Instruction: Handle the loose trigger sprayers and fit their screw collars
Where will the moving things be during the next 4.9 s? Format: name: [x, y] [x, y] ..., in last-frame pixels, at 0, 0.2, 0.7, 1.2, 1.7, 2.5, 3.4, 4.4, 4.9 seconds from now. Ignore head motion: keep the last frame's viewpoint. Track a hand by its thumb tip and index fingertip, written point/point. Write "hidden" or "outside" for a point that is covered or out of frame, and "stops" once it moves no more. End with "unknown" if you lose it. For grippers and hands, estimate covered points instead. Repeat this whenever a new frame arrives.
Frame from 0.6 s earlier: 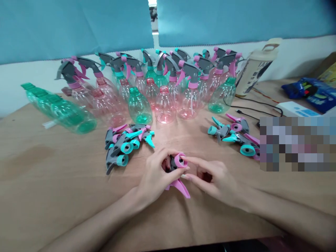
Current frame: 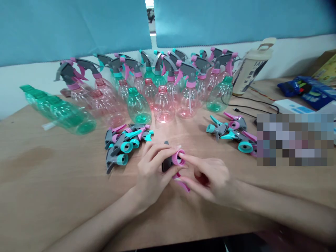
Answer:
pink and grey trigger sprayer: [174, 166] [172, 163] [167, 159] [167, 161] [171, 165] [172, 167] [166, 156] [170, 163] [169, 161]
white ring gasket: [179, 157] [176, 155] [168, 152] [168, 152] [174, 157] hidden [177, 154] [181, 157] [182, 154]
left hand: [182, 161]/[180, 153] [177, 158]/[176, 151] [172, 153]/[169, 146] [171, 154]/[167, 147] [175, 157]/[174, 150] [178, 161]/[179, 154] [171, 153]/[172, 144] [174, 158]/[178, 150] [174, 157]/[176, 148]
right hand: [184, 179]/[180, 158] [177, 177]/[173, 157] [175, 170]/[173, 150] [172, 161]/[167, 149] [176, 165]/[174, 154] [183, 164]/[179, 162] [185, 166]/[182, 166] [187, 162]/[183, 161] [184, 158]/[178, 147]

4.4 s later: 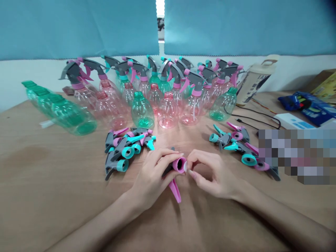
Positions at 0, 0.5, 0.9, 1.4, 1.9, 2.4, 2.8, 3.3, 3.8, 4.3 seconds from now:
white ring gasket: [186, 167] [187, 164] [184, 162] [180, 165] [180, 165] [179, 166] [179, 166] [179, 168] [180, 167] hidden
right hand: [193, 173]/[188, 172] [190, 168]/[184, 157] [186, 168]/[183, 159] [185, 168]/[183, 162] [187, 169]/[182, 165] [188, 170]/[186, 168] [188, 170]/[185, 167] [188, 171]/[184, 166] [187, 170]/[183, 165] [186, 171]/[181, 165]

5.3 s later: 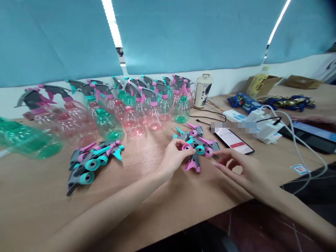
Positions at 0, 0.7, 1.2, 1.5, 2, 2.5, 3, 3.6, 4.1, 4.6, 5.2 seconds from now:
pink and grey trigger sprayer: [191, 157] [198, 161] stops
teal and grey trigger sprayer: [91, 159] [91, 159] [88, 164] [87, 167] [88, 166] [115, 171] [130, 169] [133, 167] [133, 168] [135, 169] [136, 170]
white ring gasket: hidden hidden hidden hidden hidden [117, 168] [132, 170] [136, 171] [137, 172] [139, 174] [140, 175]
left hand: [195, 150]/[188, 147] [187, 165]/[187, 151] [106, 167]/[110, 161] [98, 173]/[97, 159] [92, 172]/[97, 162] [123, 172]/[112, 164] [138, 172]/[133, 166] [139, 175]/[138, 168] [140, 176]/[142, 165] [141, 176]/[143, 164] [142, 176]/[144, 169]
right hand: [216, 164]/[213, 156] [209, 166]/[204, 162] [161, 168]/[156, 165] [131, 178]/[128, 171] [136, 178]/[131, 176] [146, 163]/[142, 159] [143, 167]/[142, 163] [141, 179]/[136, 171] [140, 182]/[137, 174] [140, 184]/[138, 174] [141, 184]/[138, 177]

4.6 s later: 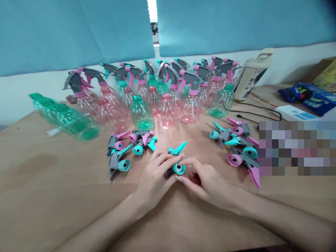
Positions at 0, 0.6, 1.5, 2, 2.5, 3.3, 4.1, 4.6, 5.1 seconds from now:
left hand: [181, 170]/[184, 158] [184, 172]/[185, 164] [185, 172]/[186, 163] [184, 173]/[184, 159] [184, 175]/[186, 158] [184, 176]/[187, 159] [187, 178]/[186, 170] [185, 174]/[190, 162] [184, 172]/[186, 162]
right hand: [182, 180]/[178, 168] [183, 180]/[179, 172] [180, 173]/[187, 175] [188, 169]/[181, 168] [189, 171]/[179, 168] [186, 170]/[181, 175] [187, 172]/[180, 175] [187, 175]/[184, 178] [188, 168]/[177, 164]

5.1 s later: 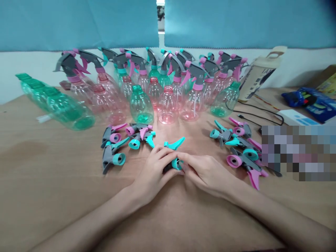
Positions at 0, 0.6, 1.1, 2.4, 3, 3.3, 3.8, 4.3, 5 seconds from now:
teal and grey trigger sprayer: [173, 157] [174, 160] [176, 162] [169, 157] [174, 163] stops
white ring gasket: [178, 163] [180, 167] [180, 168] [183, 167] [183, 169] [181, 172] stops
left hand: [182, 171]/[184, 160] [183, 172]/[185, 163] [185, 177]/[188, 161] [176, 167]/[179, 156] [184, 178]/[185, 161] [186, 183]/[187, 164] stops
right hand: [186, 167]/[174, 162] [183, 173]/[177, 167] [185, 167]/[184, 170] [181, 173]/[180, 166] [183, 168]/[183, 170] [184, 171]/[179, 171] [188, 169]/[180, 161] [188, 174]/[184, 171] [185, 175]/[181, 168]

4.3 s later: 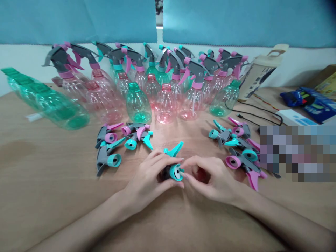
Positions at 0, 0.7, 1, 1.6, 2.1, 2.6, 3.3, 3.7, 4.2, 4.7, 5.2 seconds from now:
teal and grey trigger sprayer: [173, 165] [173, 165] [173, 165] [174, 163] [160, 141] [239, 132] [233, 141] stops
teal and grey trigger sprayer: [140, 138] [140, 138] [140, 138] [140, 138] [140, 138] [140, 138] [140, 138] [140, 138] [140, 138] [141, 143] [155, 165]
left hand: [183, 183]/[184, 163] [184, 183]/[184, 168] [184, 179]/[184, 168] [184, 177]/[186, 166] [175, 149]/[165, 130] [253, 132]/[238, 127] [221, 112]/[208, 106] [118, 142]/[119, 135] [106, 144]/[119, 143] [133, 149]/[139, 148] [155, 179]/[160, 169]
right hand: [186, 176]/[182, 173] [184, 178]/[179, 170] [181, 179]/[178, 172] [182, 174]/[181, 169] [191, 156]/[187, 156] [172, 186]/[173, 176] [184, 181]/[174, 167] [184, 188]/[173, 182] [153, 161]/[145, 145] [150, 162]/[142, 149] [171, 166]/[161, 166]

